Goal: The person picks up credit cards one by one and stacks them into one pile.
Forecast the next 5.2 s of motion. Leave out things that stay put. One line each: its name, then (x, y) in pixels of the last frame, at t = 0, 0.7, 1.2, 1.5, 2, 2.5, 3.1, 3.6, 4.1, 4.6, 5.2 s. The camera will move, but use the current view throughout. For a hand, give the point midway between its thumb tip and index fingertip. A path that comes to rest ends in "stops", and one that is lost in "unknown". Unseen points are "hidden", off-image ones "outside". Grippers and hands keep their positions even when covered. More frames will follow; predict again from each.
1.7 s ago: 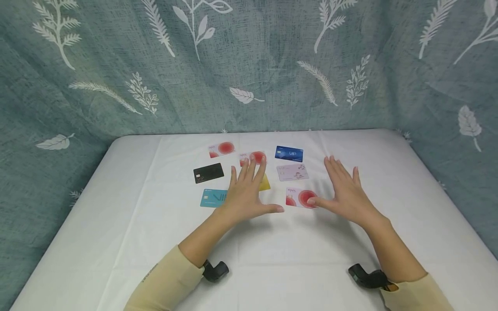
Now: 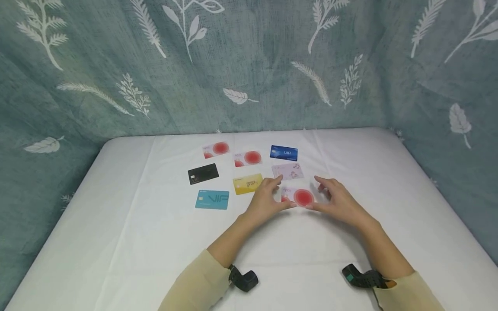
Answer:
pink card with red circle: (297, 198) (297, 198) (298, 199) (297, 198) (297, 199) (296, 199) (296, 198) (294, 200) (289, 202) (282, 204) (273, 207)
left hand: (294, 188) (290, 193) (290, 193) (289, 194) (290, 195) (289, 196) (289, 196) (288, 197) (284, 200) (277, 202) (268, 206)
right hand: (315, 191) (315, 198) (315, 198) (315, 198) (313, 197) (313, 197) (312, 197) (311, 199) (306, 201) (300, 202) (290, 206)

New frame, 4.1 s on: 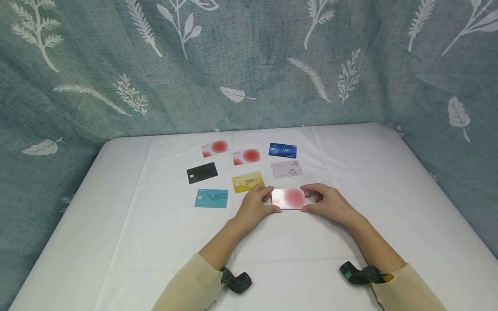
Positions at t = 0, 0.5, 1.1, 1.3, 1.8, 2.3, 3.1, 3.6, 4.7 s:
pink card with red circle: (288, 199) (281, 201) (272, 204) (269, 205) (266, 208) (265, 211) stops
left hand: (283, 197) (276, 199) (267, 203) (265, 205) (261, 208) (260, 210) (259, 211) (258, 206) (234, 190)
right hand: (305, 198) (299, 199) (289, 203) (287, 204) (283, 207) (283, 210) (283, 210) (281, 205) (262, 196)

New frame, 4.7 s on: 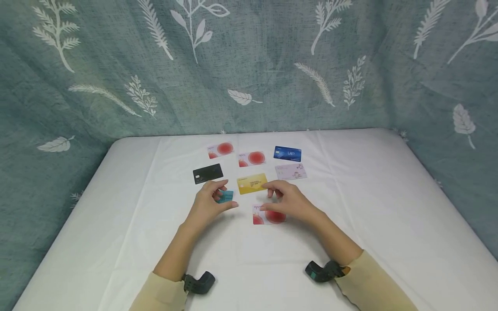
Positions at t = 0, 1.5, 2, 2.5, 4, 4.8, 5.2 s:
left hand: (239, 191) (212, 191) (214, 195) (214, 195) (211, 199) (214, 196) (215, 197)
right hand: (267, 197) (236, 192) stops

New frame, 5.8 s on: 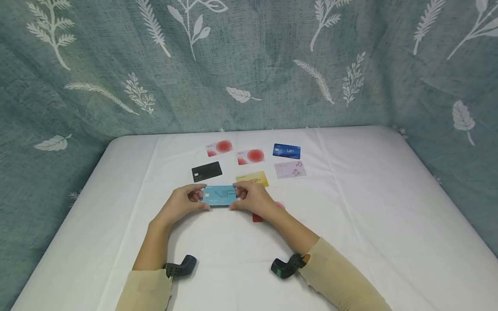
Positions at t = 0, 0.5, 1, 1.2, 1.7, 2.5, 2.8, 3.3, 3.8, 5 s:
teal VIP card: (219, 195) (224, 196) (230, 196) (234, 196) (242, 198) (251, 201) (255, 203) (261, 205) (266, 204) (270, 209)
left hand: (216, 195) (220, 196) (225, 196) (228, 197) (235, 200) (244, 203) (247, 204) (253, 205) (258, 205) (262, 210)
right hand: (237, 195) (243, 196) (249, 195) (252, 195) (260, 198) (271, 201) (274, 202) (280, 205) (284, 204) (288, 208)

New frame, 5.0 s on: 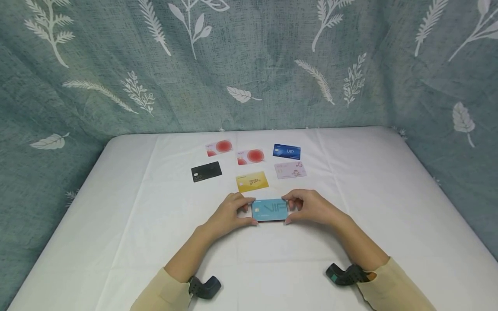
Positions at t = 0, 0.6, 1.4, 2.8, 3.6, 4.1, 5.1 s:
left hand: (262, 210) (262, 211) (261, 210) (255, 198) (248, 191) (244, 185) (245, 183)
right hand: (288, 209) (288, 210) (287, 210) (289, 188) (279, 183) (277, 179) (270, 178)

